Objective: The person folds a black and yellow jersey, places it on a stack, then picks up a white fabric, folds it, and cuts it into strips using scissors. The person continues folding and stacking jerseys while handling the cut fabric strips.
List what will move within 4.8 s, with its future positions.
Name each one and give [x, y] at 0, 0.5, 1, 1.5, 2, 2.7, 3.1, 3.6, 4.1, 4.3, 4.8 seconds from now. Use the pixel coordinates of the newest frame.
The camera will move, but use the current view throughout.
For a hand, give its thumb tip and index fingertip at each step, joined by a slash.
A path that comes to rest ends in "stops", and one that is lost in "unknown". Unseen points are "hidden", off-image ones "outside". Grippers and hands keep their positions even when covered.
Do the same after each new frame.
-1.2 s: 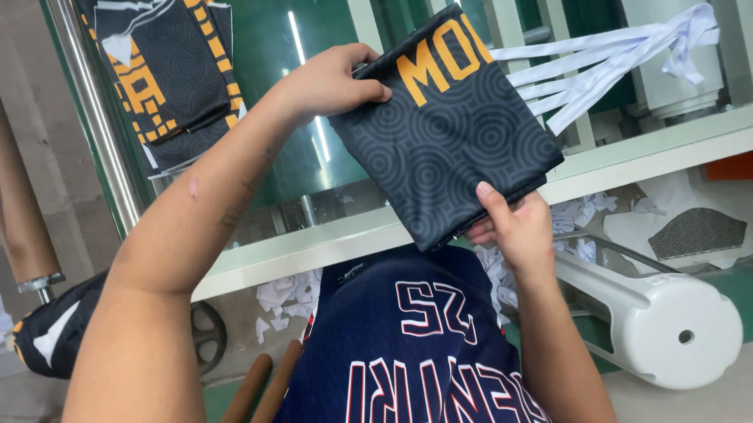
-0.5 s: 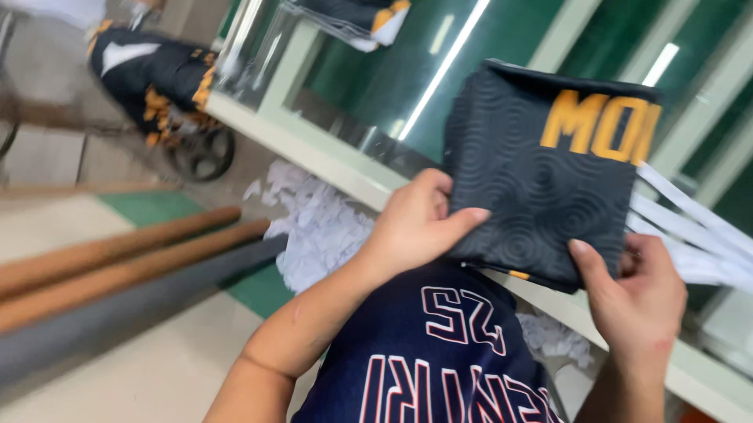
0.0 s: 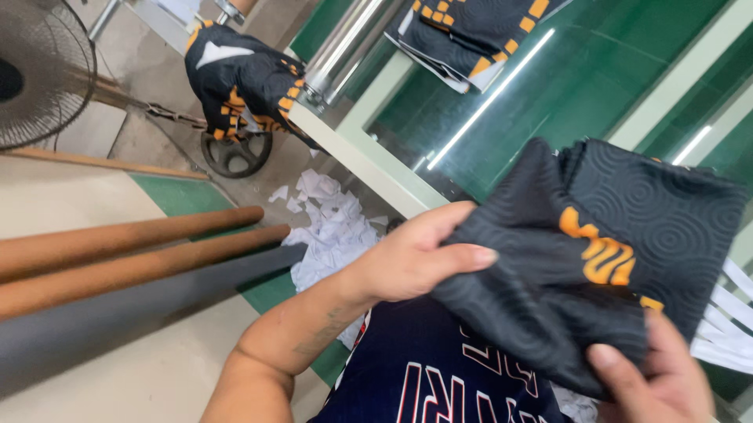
folded black jersey with yellow MON lettering: [553, 276] [377, 85] [345, 104] [335, 106] [329, 97] [327, 107] stops
long white fabric strip: [750, 372] [750, 372] [750, 372] [750, 372] [750, 372] [750, 372] [728, 362] [745, 376] outside [744, 374] outside
bunch of white fabric strips: [730, 317] [730, 317] [730, 317] [730, 317] [730, 317] outside outside outside stops
left hand: [487, 252]/[504, 234] [323, 91]/[335, 63] [307, 131]/[305, 132] [299, 126]/[272, 107] [368, 147]/[356, 104] [544, 248]/[532, 207] [742, 388]/outside [724, 391]/[718, 384] outside outside outside
right hand: [597, 344]/[609, 296] [407, 144]/[418, 137] [373, 151]/[387, 147] [365, 231]/[381, 220] [544, 418]/[577, 364] [740, 322]/outside outside [745, 400]/outside outside outside outside

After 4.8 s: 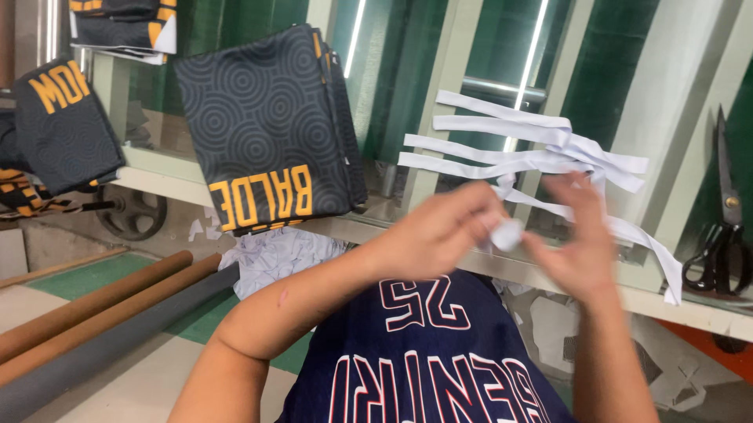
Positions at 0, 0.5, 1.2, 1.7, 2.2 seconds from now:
stack of folded black jerseys with BALDE lettering: [266, 129] [266, 129] [341, 165] [310, 154] [327, 153]
long white fabric strip: [559, 210] [414, 12] [400, 78] stops
left hand: [489, 212]/[490, 214] outside [265, 153]/[291, 150] [196, 143]/[205, 128] [264, 145]/[291, 139]
right hand: [543, 241]/[564, 208] [460, 29]/[465, 33] [385, 129]/[381, 127] [446, 116]/[454, 102] [374, 140]/[365, 143]

